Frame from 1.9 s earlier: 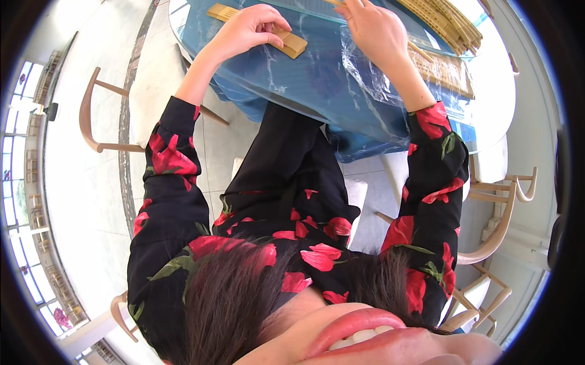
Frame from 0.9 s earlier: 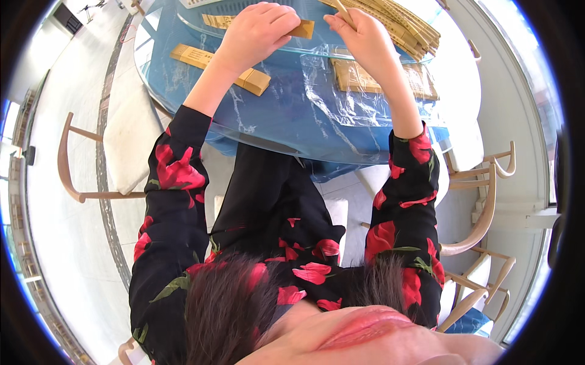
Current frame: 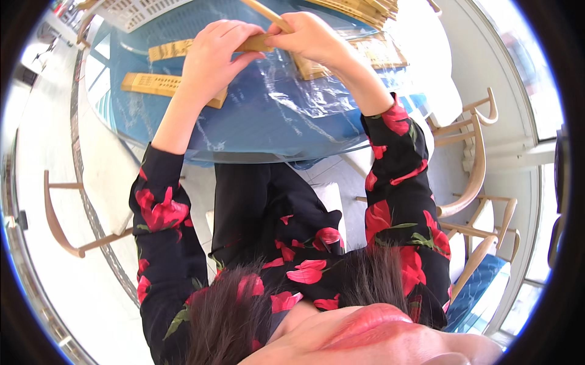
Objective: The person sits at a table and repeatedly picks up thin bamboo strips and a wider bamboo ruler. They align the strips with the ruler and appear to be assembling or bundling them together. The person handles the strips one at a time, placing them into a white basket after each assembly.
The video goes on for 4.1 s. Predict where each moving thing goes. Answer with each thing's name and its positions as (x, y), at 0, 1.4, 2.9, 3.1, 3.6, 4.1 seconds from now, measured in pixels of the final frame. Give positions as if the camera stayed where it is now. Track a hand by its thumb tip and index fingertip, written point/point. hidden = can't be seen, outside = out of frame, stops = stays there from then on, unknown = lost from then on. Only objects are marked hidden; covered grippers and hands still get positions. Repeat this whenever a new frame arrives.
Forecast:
tan printed paper chopstick sleeve: (215, 44) (204, 50) (191, 58) (189, 61) (189, 63) (186, 50)
pair of bamboo chopsticks: (285, 26) (290, 28) (312, 32) (311, 34) (304, 41) (293, 29)
left hand: (257, 53)/(257, 32) (261, 48)/(263, 32) (248, 45)/(244, 26) (254, 48)/(248, 33) (249, 38)/(248, 35) (221, 35)/(226, 26)
right hand: (266, 43)/(269, 40) (266, 38)/(274, 37) (283, 36)/(277, 28) (279, 38)/(273, 31) (260, 49)/(268, 40) (271, 32)/(277, 16)

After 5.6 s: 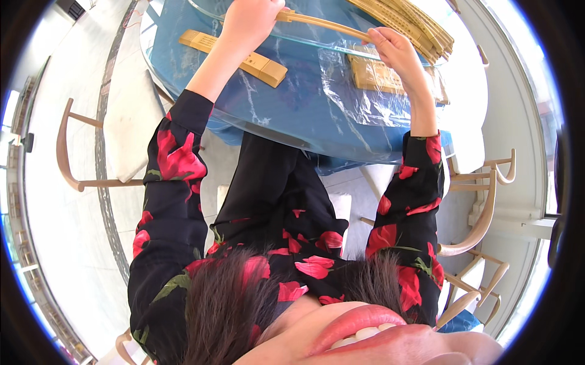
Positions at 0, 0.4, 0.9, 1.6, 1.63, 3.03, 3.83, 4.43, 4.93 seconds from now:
tan printed paper chopstick sleeve: (256, 12) (229, 1) outside (203, 48) (203, 49) (295, 45) (384, 15) (383, 14) (391, 20)
pair of bamboo chopsticks: (336, 27) (346, 10) (271, 61) (263, 137) (262, 139) hidden hidden hidden hidden
left hand: (278, 14)/(268, 14) outside outside (211, 59)/(241, 48) (212, 61)/(242, 50) (331, 125)/(341, 126) (291, 75)/(299, 78) outside unknown
right hand: (365, 29)/(361, 42) (365, 33)/(356, 45) (307, 106)/(305, 120) (275, 175)/(263, 166) (275, 178)/(262, 166) (314, 93)/(309, 85) (389, 21)/(389, 8) (364, 20)/(361, 8) (354, 15)/(350, 1)

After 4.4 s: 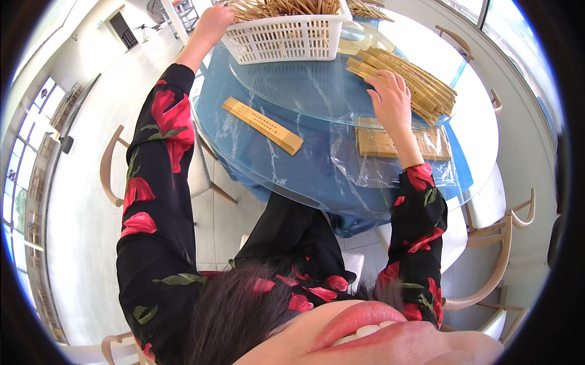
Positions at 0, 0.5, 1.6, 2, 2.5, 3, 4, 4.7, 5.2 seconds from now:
tan printed paper chopstick sleeve: (262, 123) (262, 123) (262, 123) (270, 126) (268, 122) (274, 102) (292, 110) (294, 101) (292, 99)
pair of bamboo chopsticks: (251, 9) (187, 25) (302, 117) (331, 106) (337, 113) (352, 95) (367, 123) (366, 124) (364, 118)
left hand: (223, 21)/(224, 21) (148, 34)/(151, 33) (279, 119)/(290, 113) (288, 136)/(295, 129) (284, 136)/(289, 129) (295, 98)/(296, 99) (329, 115)/(329, 105) (329, 121)/(333, 108) (328, 120)/(336, 105)
right hand: (372, 92)/(369, 80) (359, 90)/(355, 77) (315, 122)/(311, 115) (330, 112)/(330, 108) (327, 115)/(328, 111) (335, 98)/(345, 102) (340, 108)/(343, 113) (340, 114)/(343, 116) (339, 116)/(346, 119)

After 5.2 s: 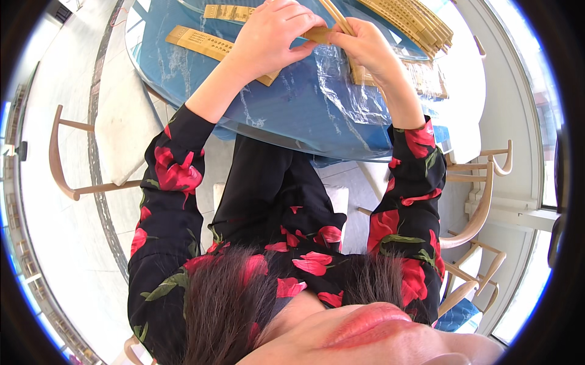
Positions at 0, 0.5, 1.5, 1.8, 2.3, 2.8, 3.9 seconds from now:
tan printed paper chopstick sleeve: (260, 17) (259, 17) (263, 34) stops
pair of bamboo chopsticks: (356, 41) (356, 38) (357, 44) (358, 46) (357, 42) (356, 41) (375, 49)
left hand: (310, 41)/(323, 24) (310, 38)/(322, 22) (317, 44)/(322, 24) (317, 46)/(324, 25) (319, 50)/(324, 28) (316, 43)/(320, 27) (311, 40)/(318, 24)

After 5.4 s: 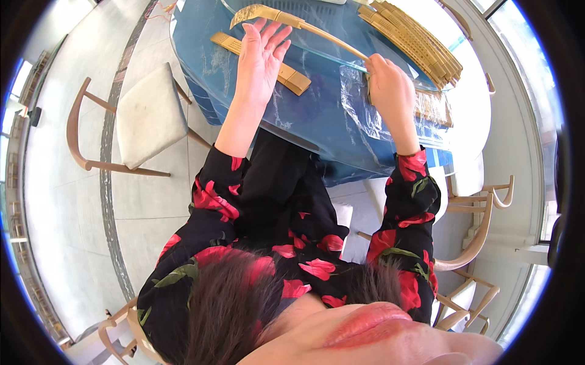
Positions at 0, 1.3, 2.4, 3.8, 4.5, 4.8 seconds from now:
tan printed paper chopstick sleeve: (266, 12) (262, 92) (273, 129) (397, 35) (412, 34) hidden
pair of bamboo chopsticks: (336, 41) (284, 186) hidden hidden hidden hidden
left hand: (243, 26)/(271, 20) (272, 136)/(292, 127) (262, 149)/(287, 155) (318, 198)/(324, 193) (307, 189)/(312, 187) (285, 108)/(294, 101)
right hand: (368, 67)/(374, 70) (285, 211)/(281, 223) (274, 221)/(278, 215) (407, 62)/(411, 51) (428, 43)/(431, 34) (416, 34)/(417, 22)

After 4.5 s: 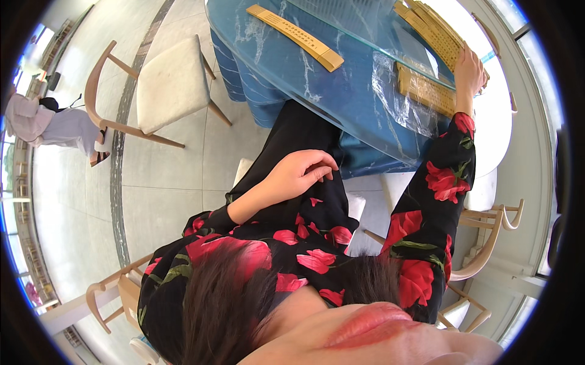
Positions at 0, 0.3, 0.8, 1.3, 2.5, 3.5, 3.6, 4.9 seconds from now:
tan printed paper chopstick sleeve: (297, 35) (297, 35) (298, 37) (307, 39) (307, 40) (310, 37) stops
left hand: (327, 168)/(332, 167) (317, 82)/(327, 76) (307, 46)/(319, 40) (310, 43)/(321, 39) (314, 45)/(321, 39) (328, 40)/(330, 37) (328, 40)/(331, 37) (333, 57)/(344, 45)
right hand: (460, 49)/(463, 42) (449, 36)/(451, 26) (365, 52)/(360, 43) (344, 60)/(343, 50) (347, 53)/(345, 47) (351, 52)/(343, 54) (350, 54)/(342, 57) (341, 55)/(341, 60)

